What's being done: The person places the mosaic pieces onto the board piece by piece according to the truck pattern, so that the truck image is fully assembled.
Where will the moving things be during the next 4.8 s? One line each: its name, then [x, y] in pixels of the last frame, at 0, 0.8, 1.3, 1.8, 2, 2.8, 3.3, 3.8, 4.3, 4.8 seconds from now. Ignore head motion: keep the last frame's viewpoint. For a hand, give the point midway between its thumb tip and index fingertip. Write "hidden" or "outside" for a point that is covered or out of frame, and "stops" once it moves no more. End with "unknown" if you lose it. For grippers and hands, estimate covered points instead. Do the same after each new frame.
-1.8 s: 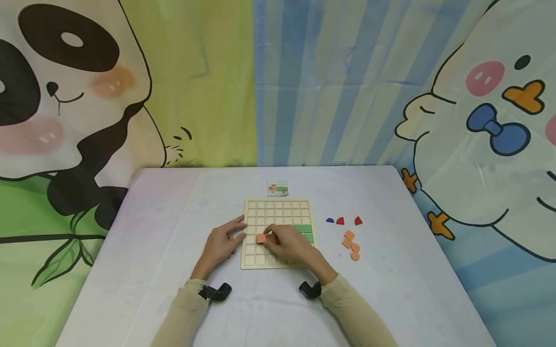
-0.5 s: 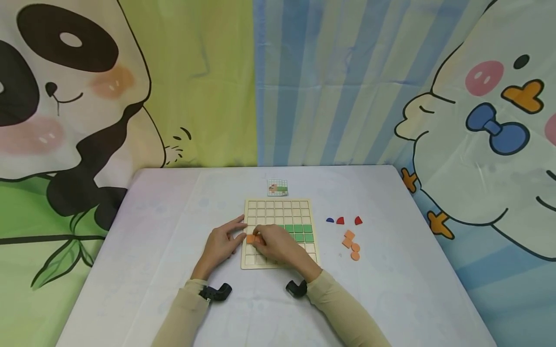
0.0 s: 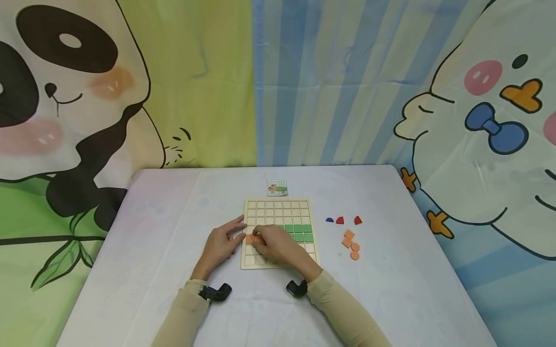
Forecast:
orange square tile: [348, 234] [348, 234] [348, 234] [349, 234] [350, 234] [351, 234] [352, 234] [352, 233] [343, 230] [327, 231]
right hand: [250, 240] [284, 236] [312, 234] [336, 233] [344, 234] [352, 237] [354, 239] [354, 237] [344, 234] [327, 234]

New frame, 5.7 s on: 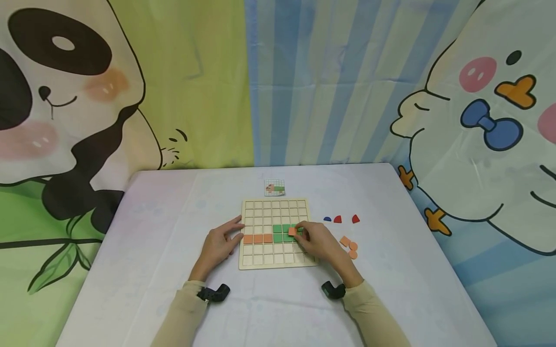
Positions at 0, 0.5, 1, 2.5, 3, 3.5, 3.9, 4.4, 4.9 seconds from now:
orange square tile: [293, 231] [282, 232] [272, 229] stops
right hand: [292, 235] [281, 234] [271, 231] [267, 230] [283, 235] [307, 239] [328, 239] [342, 243] [346, 245]

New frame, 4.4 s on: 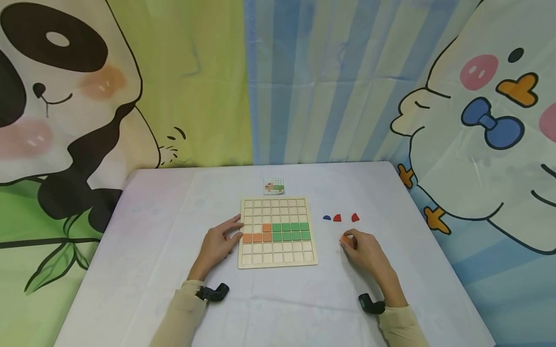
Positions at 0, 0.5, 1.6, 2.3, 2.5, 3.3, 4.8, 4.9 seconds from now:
orange square tile: [344, 239] [345, 239] [327, 232] [310, 228] [304, 226] [284, 224] [267, 219] [267, 219]
right hand: [341, 242] [346, 244] [328, 236] [309, 231] [303, 229] [283, 225] [266, 220] [265, 220]

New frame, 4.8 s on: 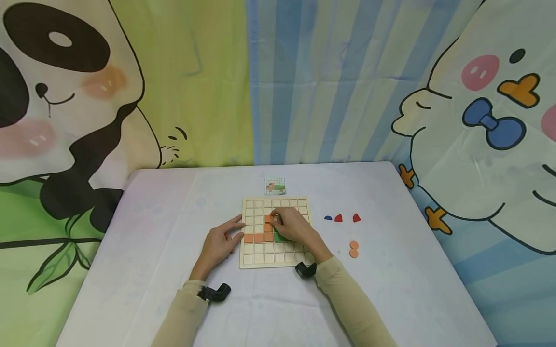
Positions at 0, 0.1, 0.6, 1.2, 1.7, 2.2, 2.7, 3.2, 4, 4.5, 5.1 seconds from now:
red quarter-circle tile: [339, 218] [339, 218] [339, 218] [339, 218] [339, 218] [339, 218] [339, 218] [339, 218] [340, 217] [331, 215] [315, 214]
right hand: [267, 220] [267, 220] [266, 220] [272, 219] [292, 216] [321, 216] [338, 219] [339, 220] [340, 220] [332, 218] [316, 217]

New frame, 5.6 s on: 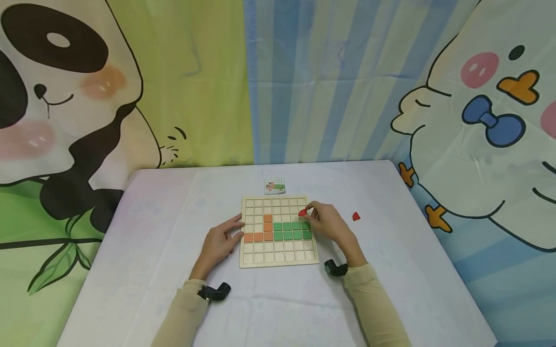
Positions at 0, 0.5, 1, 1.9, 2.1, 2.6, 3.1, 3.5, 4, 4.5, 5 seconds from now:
red quarter-circle tile: [302, 213] [291, 212] [278, 213] [260, 219] stops
right hand: [302, 215] [290, 215] [277, 216] [259, 219] [258, 219] [258, 220] [259, 219] [272, 219] [300, 214] [327, 215] [350, 217]

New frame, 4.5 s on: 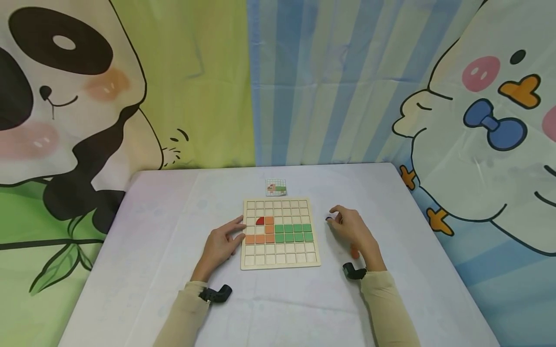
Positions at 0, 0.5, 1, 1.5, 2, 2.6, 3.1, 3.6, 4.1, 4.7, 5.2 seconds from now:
red quarter-circle tile: [357, 219] [357, 219] [358, 219] [356, 219] [356, 219] [353, 217] [340, 215] [326, 218] [311, 217] [297, 220] [284, 222]
right hand: [328, 217] [352, 219] [358, 219] [357, 220] [357, 221] [355, 219] [341, 217] [326, 219] [311, 219] [295, 221] [282, 224]

